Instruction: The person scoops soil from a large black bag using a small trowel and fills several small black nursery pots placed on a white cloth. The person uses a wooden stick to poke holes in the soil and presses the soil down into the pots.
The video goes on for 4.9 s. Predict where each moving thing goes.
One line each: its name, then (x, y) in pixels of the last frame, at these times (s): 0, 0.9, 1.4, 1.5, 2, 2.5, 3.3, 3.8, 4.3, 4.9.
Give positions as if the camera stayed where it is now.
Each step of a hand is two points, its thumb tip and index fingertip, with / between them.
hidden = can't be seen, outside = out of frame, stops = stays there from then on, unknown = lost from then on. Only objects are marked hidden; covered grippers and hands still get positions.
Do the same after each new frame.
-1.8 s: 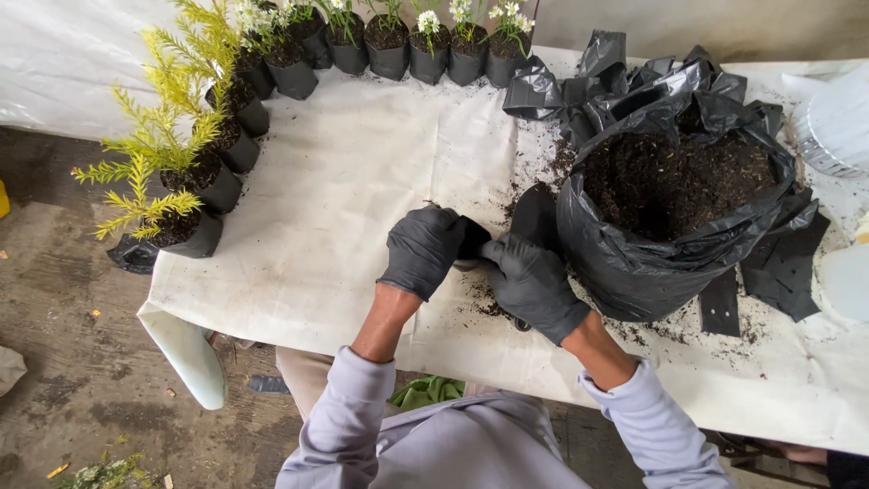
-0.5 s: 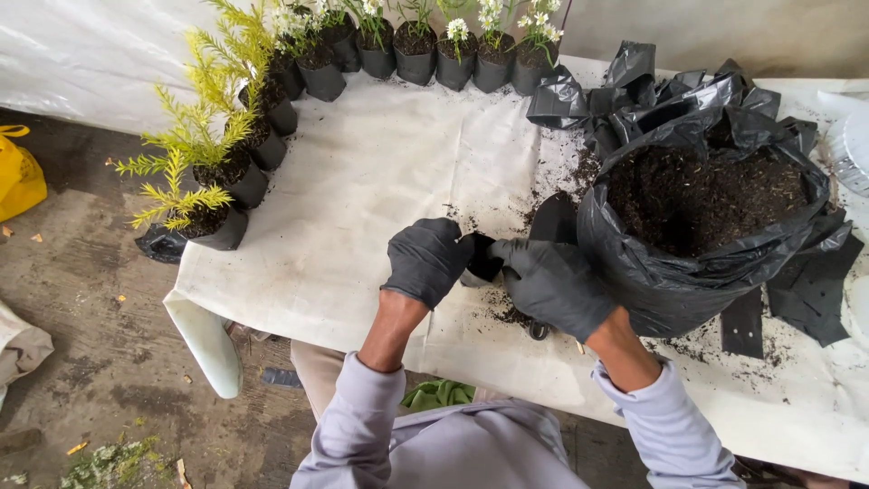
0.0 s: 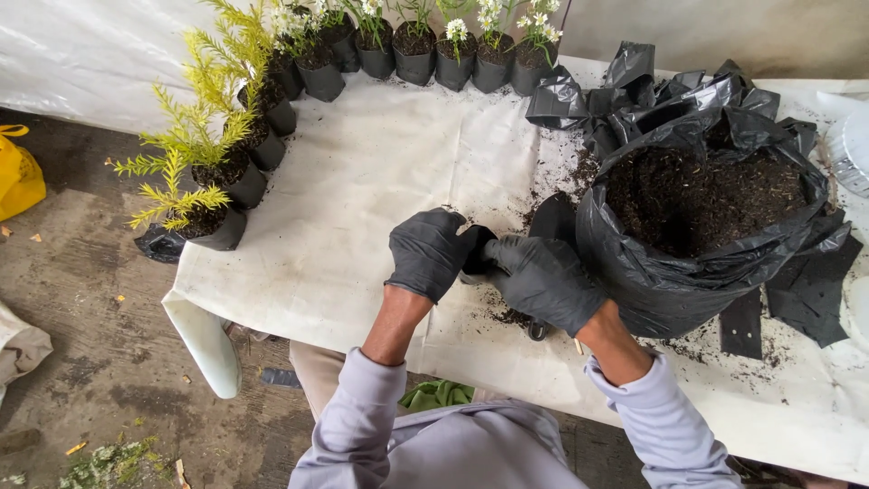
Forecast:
small black garden trowel: (550, 239) (550, 239) (550, 239) (550, 239) (551, 269) outside (794, 210) outside (801, 240) (774, 268)
left hand: (477, 225)/(466, 229) (467, 229)/(460, 228) (472, 222)/(460, 211) (467, 223)/(453, 204) (496, 272)/(453, 204) (490, 273)/(456, 215) (487, 265)/(454, 208) (491, 273)/(463, 215) (489, 275)/(462, 214) (491, 274)/(454, 212)
right hand: (480, 274)/(478, 266) (480, 265)/(483, 257) (525, 289)/(524, 271) (543, 287)/(541, 267) (540, 279)/(538, 243) (852, 307)/outside (755, 196)/(768, 198) outside (778, 237)/(796, 241) (789, 276)/(805, 276)

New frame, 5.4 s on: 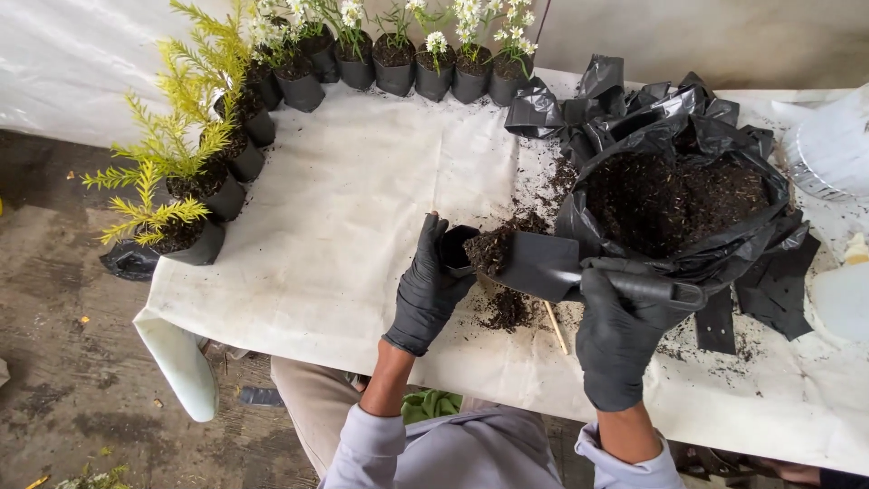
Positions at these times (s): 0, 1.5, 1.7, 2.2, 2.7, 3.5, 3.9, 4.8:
small black plastic nursery pot: (458, 253) (450, 251) (451, 250) (453, 249) (449, 257) (438, 257) (440, 254) (451, 256)
small black garden trowel: (577, 273) (498, 237) (509, 238) (513, 237) (479, 241) (467, 230) (475, 228) (470, 233)
left hand: (470, 274)/(433, 216) (464, 252)/(442, 216) (460, 251)/(442, 218) (455, 244)/(445, 222) (464, 272)/(432, 218) (434, 270)/(422, 211) (436, 276)/(428, 212) (469, 268)/(447, 233)
right hand: (588, 271)/(606, 271) (486, 228)/(492, 226) (498, 227)/(504, 223) (508, 226)/(510, 228) (480, 233)/(486, 222) (466, 238)/(465, 220) (472, 224)/(477, 214) (483, 236)/(488, 219)

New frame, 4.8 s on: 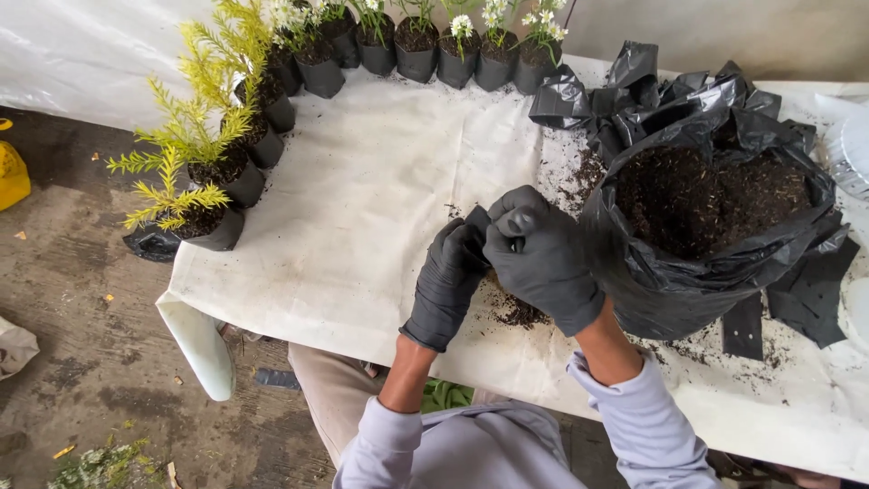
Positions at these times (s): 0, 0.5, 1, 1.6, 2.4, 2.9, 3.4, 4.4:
small black plastic nursery pot: (471, 250) (469, 253) (479, 251) (484, 249) (484, 245) (489, 245) stops
small black garden trowel: (493, 228) (505, 236) (534, 230) (530, 232) (549, 238) (835, 271) (783, 236) (808, 255)
left hand: (488, 263)/(468, 227) (485, 259)/(462, 209) (490, 274)/(474, 204) (493, 274)/(484, 199) (489, 275)/(474, 201) (494, 279)/(485, 213) (498, 281)/(488, 220) (497, 276)/(489, 220)
right hand: (506, 231)/(512, 213) (502, 224)/(508, 218) (532, 217)/(538, 222) (524, 216)/(540, 209) (545, 225)/(554, 221) (827, 254)/(850, 247) (781, 222)/(784, 221) (788, 245)/(802, 251)

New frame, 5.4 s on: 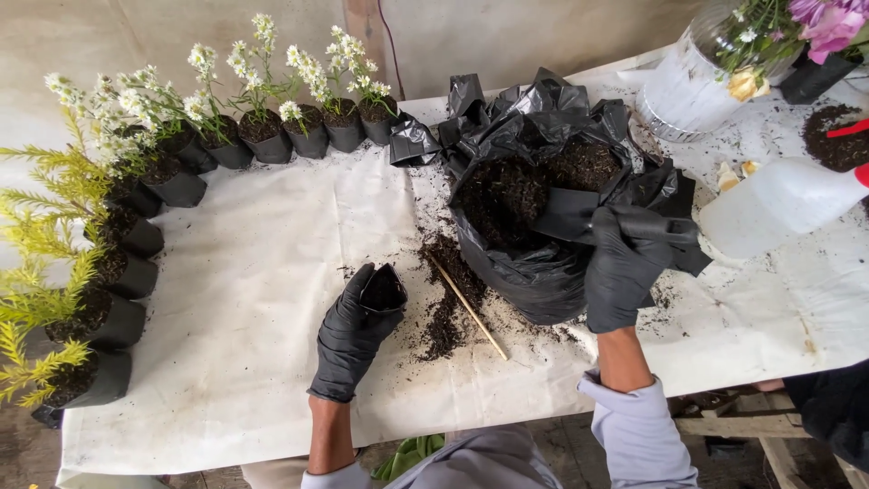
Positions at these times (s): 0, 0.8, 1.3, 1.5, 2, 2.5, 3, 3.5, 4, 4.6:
small black plastic nursery pot: (382, 292) (378, 292) (376, 298) (374, 300) (380, 300) (380, 300) (370, 298) (365, 302) stops
small black garden trowel: (597, 220) (578, 252) (484, 299) (470, 298) (454, 294) (427, 280) (399, 280) (416, 279) (409, 278) (416, 279)
left hand: (400, 318)/(370, 264) (390, 318)/(356, 267) (390, 323)/(352, 271) (387, 325)/(351, 274) (398, 324)/(350, 272) stops
right hand: (600, 212)/(609, 208) (593, 250)/(613, 236) (498, 294)/(502, 294) (478, 293)/(485, 292) (441, 285)/(453, 281) (412, 275)/(423, 277) (395, 274)/(405, 267) (405, 270)/(418, 268) (395, 272)/(402, 270) (405, 273)/(411, 266)

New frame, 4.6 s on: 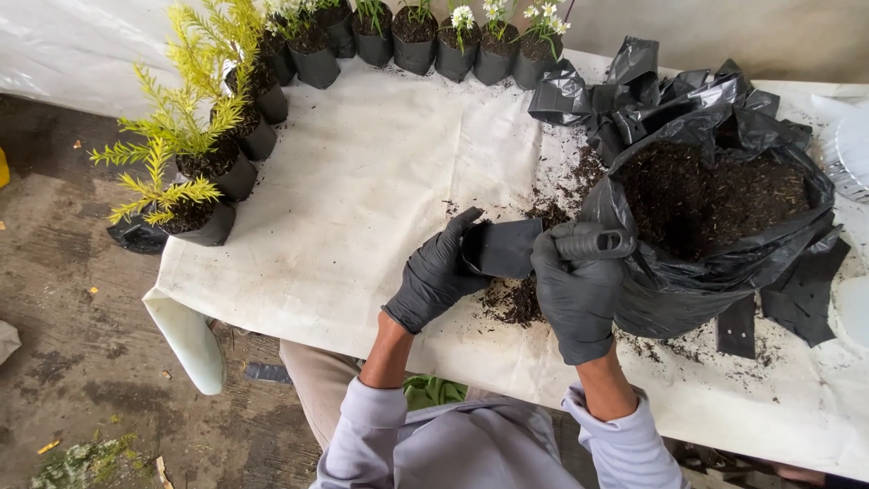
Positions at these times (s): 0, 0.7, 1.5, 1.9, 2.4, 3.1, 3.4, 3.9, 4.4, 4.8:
small black garden trowel: (543, 247) (544, 248) (582, 261) (594, 269) (576, 272) (546, 271) (539, 265) (550, 258) stops
left hand: (488, 284)/(475, 210) (485, 289)/(474, 213) (508, 279)/(482, 212) (487, 249)/(476, 218) (485, 249)/(479, 234) (475, 244)/(470, 236) (468, 239)/(464, 234) (495, 283)/(472, 214) (494, 275)/(473, 208) (494, 281)/(479, 210)
right hand: (533, 238)/(543, 233) (533, 239)/(548, 229) (573, 253)/(597, 245) (585, 256)/(603, 254) (566, 256)/(585, 264) (536, 257)/(544, 271) (529, 255)/(540, 269) (541, 245)/(559, 251) (539, 242)/(557, 239) (539, 248)/(550, 245)

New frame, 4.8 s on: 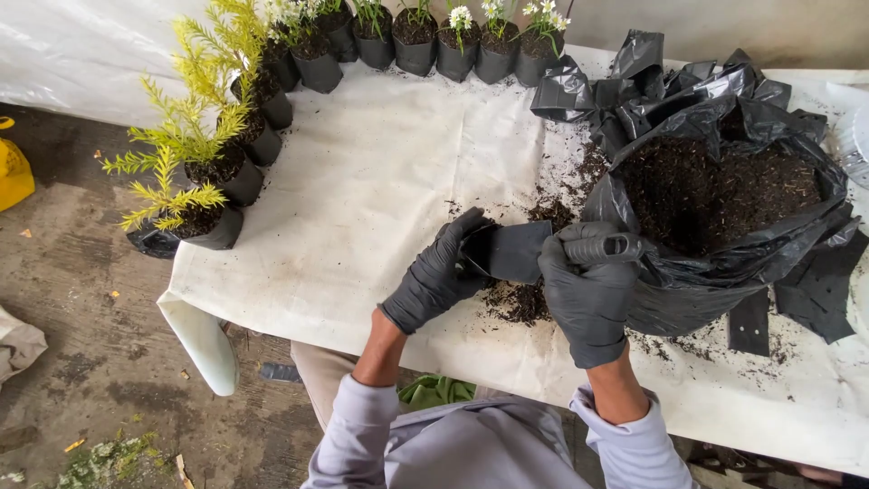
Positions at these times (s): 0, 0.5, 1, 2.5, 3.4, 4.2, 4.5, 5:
small black garden trowel: (550, 251) (599, 264) (585, 270) (575, 260) (601, 269) (568, 267) stops
left hand: (496, 278)/(479, 207) (503, 281)/(487, 204) (496, 250)/(489, 222) (498, 284)/(495, 208) (510, 282)/(497, 205) (505, 286)/(493, 208) (509, 279)/(489, 211) (503, 280)/(485, 211)
right hand: (540, 244)/(551, 241) (592, 252)/(612, 248) (580, 252)/(596, 262) (558, 247)/(574, 246) (593, 248)/(609, 255) (561, 252)/(577, 260) (561, 251)/(574, 250) (557, 254)/(578, 251)

